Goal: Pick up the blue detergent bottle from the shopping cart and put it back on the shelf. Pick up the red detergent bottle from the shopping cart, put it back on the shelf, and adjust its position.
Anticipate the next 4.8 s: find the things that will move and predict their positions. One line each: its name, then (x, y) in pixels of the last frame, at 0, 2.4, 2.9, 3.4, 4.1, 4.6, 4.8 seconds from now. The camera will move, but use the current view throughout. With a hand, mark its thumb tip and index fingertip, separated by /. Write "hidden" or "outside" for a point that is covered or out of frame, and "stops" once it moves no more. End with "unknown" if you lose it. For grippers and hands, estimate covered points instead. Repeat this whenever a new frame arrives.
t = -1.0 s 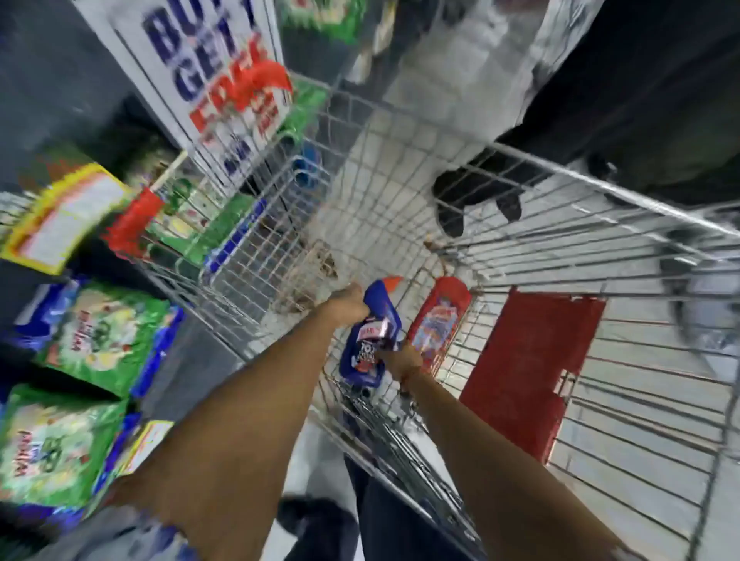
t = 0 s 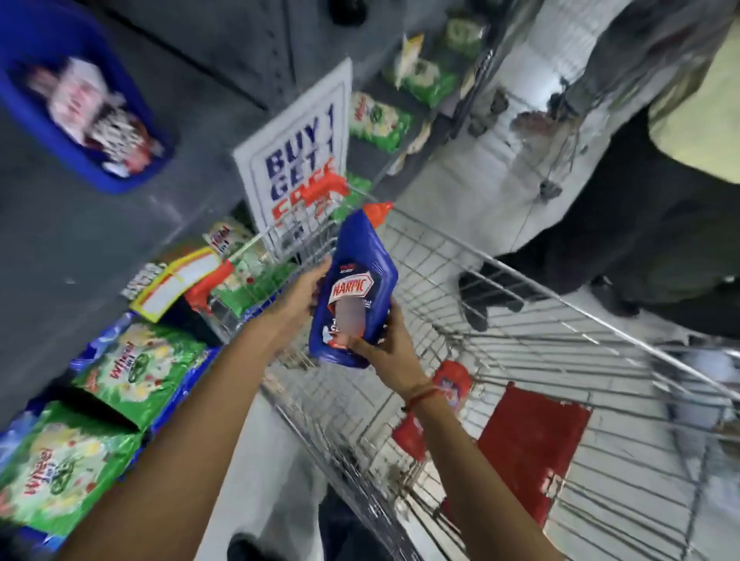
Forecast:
blue Harpic bottle with orange cap: (354, 289) hidden hidden (103, 100) stops
red Harpic bottle with white cap: (437, 403) (444, 392) (405, 374) (114, 389) hidden hidden hidden
left hand: (334, 261)/(346, 280) (438, 417)/(425, 401) (392, 395)/(390, 378) (171, 407)/(154, 359) unknown

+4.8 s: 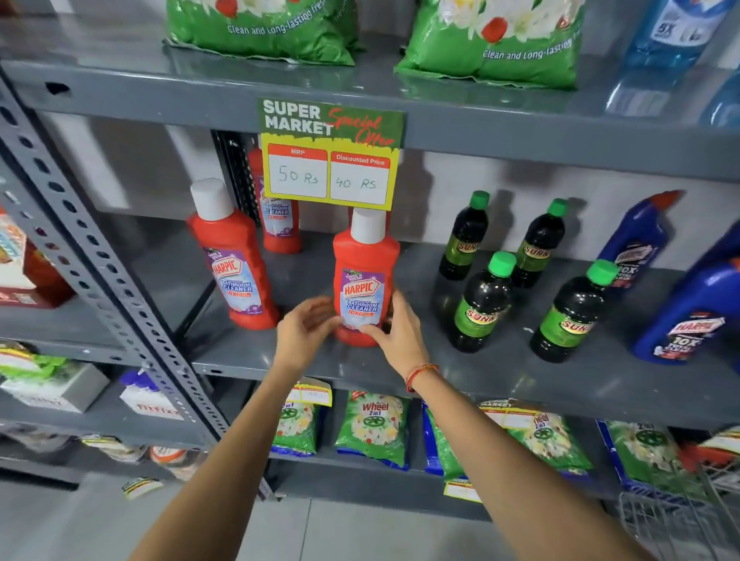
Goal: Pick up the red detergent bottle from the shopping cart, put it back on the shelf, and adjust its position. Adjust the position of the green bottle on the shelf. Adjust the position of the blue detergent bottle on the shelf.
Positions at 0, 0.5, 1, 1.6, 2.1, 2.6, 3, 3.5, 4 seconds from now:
red Harpic bottle with white cap: (234, 264) (233, 263) (232, 262) (259, 282) (259, 282) (259, 282) hidden hidden hidden
left hand: (340, 324)/(331, 306) (285, 320)/(235, 304) (280, 321)/(237, 304) (329, 348)/(287, 340) (497, 350)/(460, 323) (483, 347)/(454, 326) (551, 368)/(533, 366) (680, 368)/(637, 320) (681, 366)/(644, 345)
right hand: (360, 325)/(382, 289) (350, 344)/(367, 314) (351, 339)/(363, 311) (475, 369)/(481, 361) (532, 354)/(567, 331) (535, 352)/(562, 328) (668, 377)/(699, 364) (739, 360)/outside outside

